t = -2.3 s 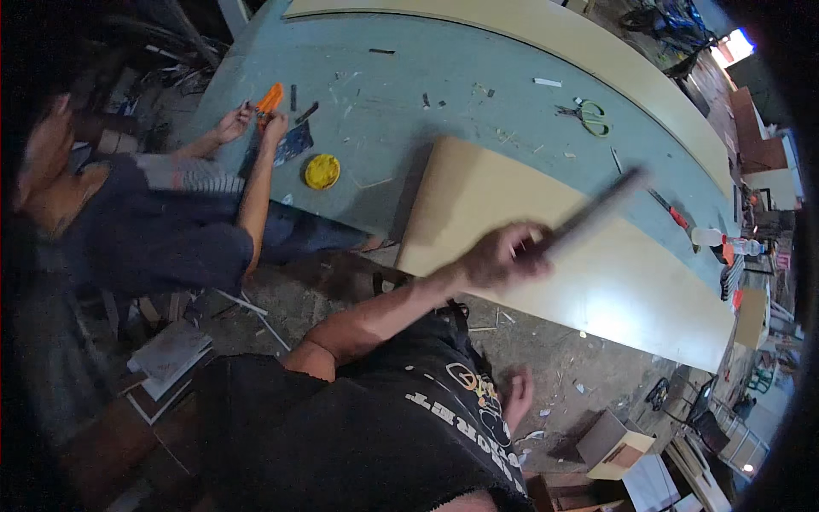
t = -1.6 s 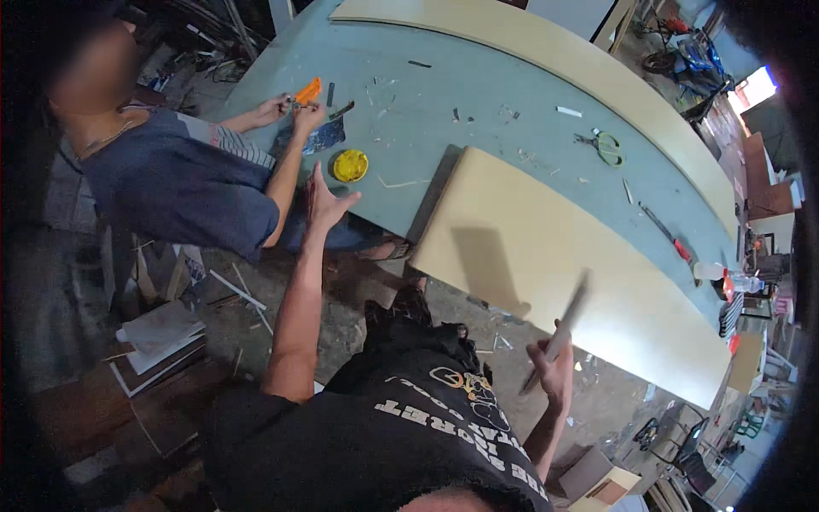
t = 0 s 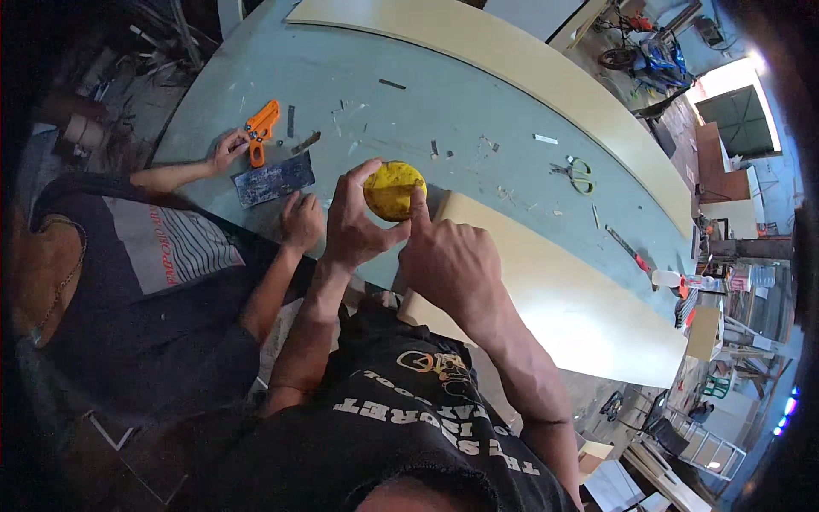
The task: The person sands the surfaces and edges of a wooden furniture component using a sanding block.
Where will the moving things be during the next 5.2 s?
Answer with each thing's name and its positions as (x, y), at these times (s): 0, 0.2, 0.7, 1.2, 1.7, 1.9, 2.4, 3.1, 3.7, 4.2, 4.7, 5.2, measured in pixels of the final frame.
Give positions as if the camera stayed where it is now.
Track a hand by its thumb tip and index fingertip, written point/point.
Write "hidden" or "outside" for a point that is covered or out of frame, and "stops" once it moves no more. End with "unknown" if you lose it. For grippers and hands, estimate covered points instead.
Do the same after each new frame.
wooden sanding block: hidden (489, 278) (489, 278) (489, 278) (482, 288) (480, 286) (478, 285) (526, 438) (509, 414) (496, 396) (470, 396) (458, 400)
small can with yellow top: (394, 191) (395, 189) (379, 195) (402, 200) (361, 201) stops
small thin metal blade: hidden hidden hidden hidden hidden hidden hidden hidden hidden hidden (324, 112) (350, 125)
left hand: (408, 214)/(377, 163) (408, 212)/(375, 161) (367, 213)/(374, 178) (401, 226)/(387, 173) (376, 218)/(338, 178) (371, 218)/(335, 178) (374, 243)/(352, 210) (417, 227)/(417, 215) (626, 504)/(636, 498) (390, 157)/(388, 142) (321, 112)/(316, 110) (343, 126)/(345, 123)
right hand: (418, 247)/(424, 194) (397, 247)/(400, 202) (438, 262)/(444, 223) (398, 266)/(400, 219) (472, 319)/(488, 293) (485, 329)/(519, 303) (482, 334)/(516, 309) (530, 439)/(520, 427) (488, 434)/(483, 436) (479, 410)/(482, 410) (444, 411)/(450, 412) (434, 413)/(439, 410)

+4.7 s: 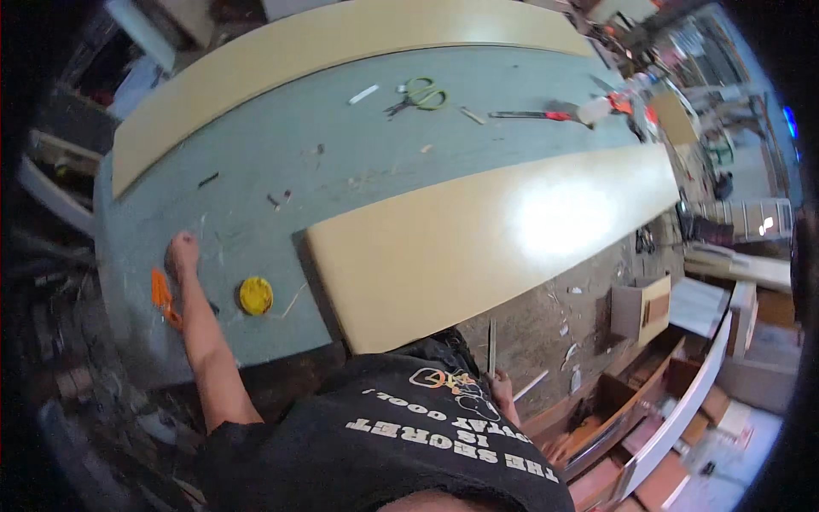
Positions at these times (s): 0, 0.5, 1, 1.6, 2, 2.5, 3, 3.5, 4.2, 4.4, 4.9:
wooden sanding block: (493, 349) (484, 360) (479, 350) (471, 366) (471, 345) (508, 313) (502, 319) (493, 362) (541, 393) (535, 383) hidden
small thin metal blade: (193, 237) (218, 227) (202, 217) (290, 190) (346, 176) (291, 260) (277, 262) hidden hidden hidden hidden
left hand: (191, 239)/(188, 240) (214, 234)/(214, 229) (201, 220)/(194, 218) (278, 173)/(280, 179) (347, 188)/(361, 184) (290, 263)/(297, 257) (278, 266)/(281, 265) (374, 190)/(375, 195) (599, 288)/(598, 286) (571, 289)/(567, 286) (620, 242)/(614, 240)
right hand: (484, 374)/(491, 370) (477, 382)/(481, 375) (487, 376)/(487, 373) (463, 383)/(470, 380) (486, 365)/(484, 368) (509, 323)/(507, 327) (503, 344)/(501, 347) (484, 379)/(481, 380) (531, 389)/(518, 392) (524, 384)/(506, 384) (591, 343)/(576, 345)

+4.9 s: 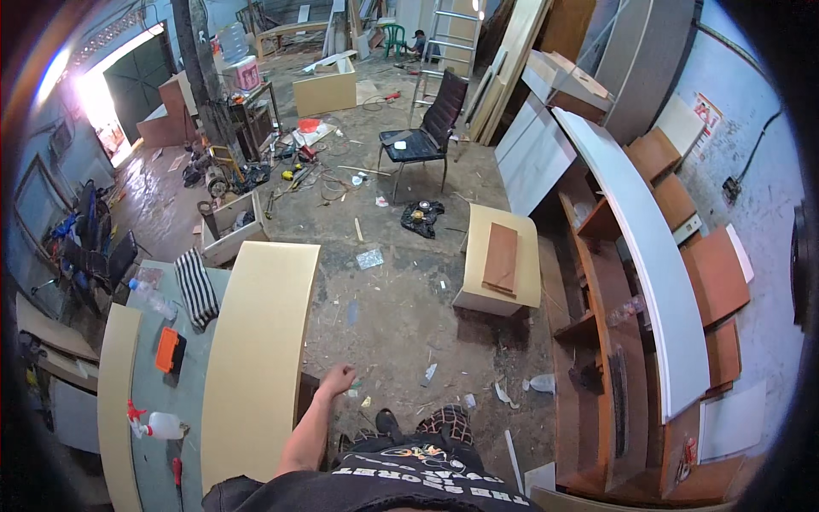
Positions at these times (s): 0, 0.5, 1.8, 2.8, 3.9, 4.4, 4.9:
wooden sanding block: hidden hidden hidden (387, 128) (416, 84) (406, 92) (409, 74)
left hand: (354, 375)/(353, 375) (376, 332)/(376, 336) (314, 212)/(317, 217) (315, 121)/(313, 125) (353, 88)/(353, 92) (356, 92)/(354, 94) (357, 79)/(355, 83)
right hand: (473, 445)/(469, 453) (471, 357)/(473, 368) (419, 194)/(421, 204) (387, 128)/(383, 134) (414, 82)/(415, 89) (408, 91)/(408, 95) (409, 73)/(408, 78)

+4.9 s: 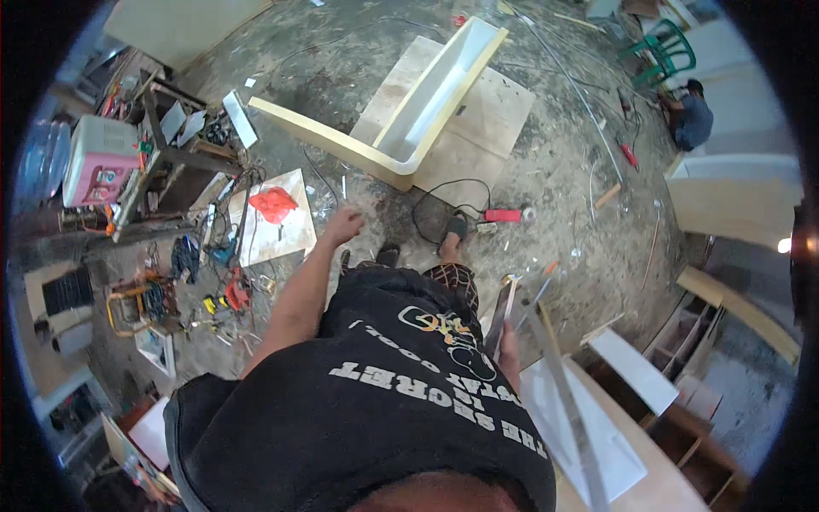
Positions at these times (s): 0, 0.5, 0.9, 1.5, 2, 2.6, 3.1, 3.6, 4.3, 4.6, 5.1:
wooden sanding block: (503, 317) (543, 225) (527, 212) (512, 208) (531, 194) (525, 183) (528, 182) (518, 166) (502, 113) (497, 111) (475, 98)
left hand: (362, 221)/(361, 217) (364, 292)/(362, 290) (369, 240)/(363, 243) (428, 176)/(417, 162) (414, 165)/(410, 167) (412, 163)/(407, 165) (404, 144)/(400, 150) (441, 119)/(436, 122) (438, 125)/(435, 129) (442, 119)/(437, 123) (410, 105)/(404, 102)
right hand: (505, 320)/(489, 321) (543, 213)/(538, 225) (529, 205)/(526, 215) (507, 209)/(511, 203) (529, 193)/(527, 195) (522, 180)/(519, 181) (523, 180)/(523, 181) (516, 168)/(514, 160) (504, 124)/(502, 103) (499, 120)/(499, 102) (477, 107)/(479, 92)

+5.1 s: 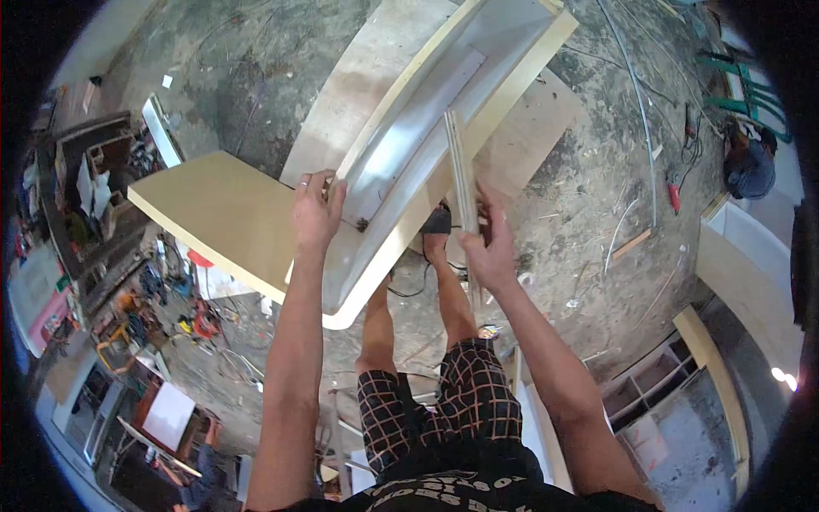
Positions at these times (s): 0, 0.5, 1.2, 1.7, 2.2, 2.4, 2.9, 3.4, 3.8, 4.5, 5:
wooden sanding block: (465, 205) (382, 170) (402, 96) (401, 97) (416, 60) (407, 71) (485, 154) (546, 109) (516, 134) (548, 104) (501, 154)
left hand: (347, 184)/(337, 174) (327, 180)/(338, 177) (306, 204)/(318, 203) (299, 207)/(307, 214) (303, 198)/(314, 203) (323, 207)/(331, 210) (329, 197)/(335, 202) (318, 201)/(327, 204) (311, 203)/(320, 206) stops
right hand: (463, 234)/(479, 184) (379, 153)/(403, 145) (398, 73)/(429, 73) (388, 79)/(422, 72) (407, 47)/(443, 44) (419, 64)/(433, 58) (493, 194)/(499, 150) (535, 146)/(523, 107) (525, 148)/(515, 109) (531, 125)/(523, 92) (509, 164)/(494, 129)

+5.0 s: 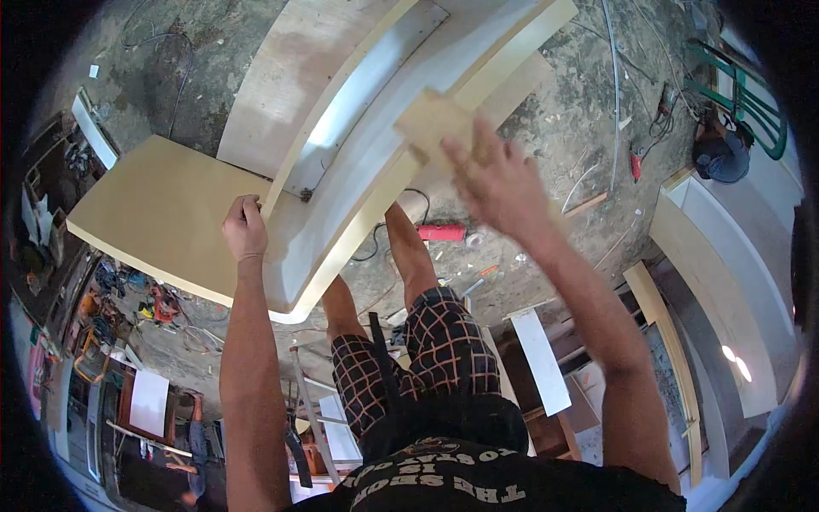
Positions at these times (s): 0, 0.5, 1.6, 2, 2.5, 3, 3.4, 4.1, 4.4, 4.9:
wooden sanding block: (463, 151) (507, 89) (459, 115) (463, 110) (444, 151) (381, 235) (356, 308) (348, 291) (360, 278) (367, 285)
left hand: (249, 196)/(257, 195) (249, 196)/(257, 195) (243, 202)/(251, 199) (242, 205)/(249, 202) (250, 196)/(252, 195) (216, 287)/(223, 273) (307, 297)/(303, 281) (317, 285)/(298, 275) (315, 282)/(299, 276) (300, 301)/(298, 285)
right hand: (472, 162)/(458, 123) (476, 106)/(485, 63) (468, 153)/(455, 111) (474, 141)/(462, 100) (427, 187)/(399, 148) (372, 240)/(343, 208) (349, 307)/(327, 275) (345, 294)/(321, 266) (359, 286)/(334, 256) (388, 293)/(352, 290)

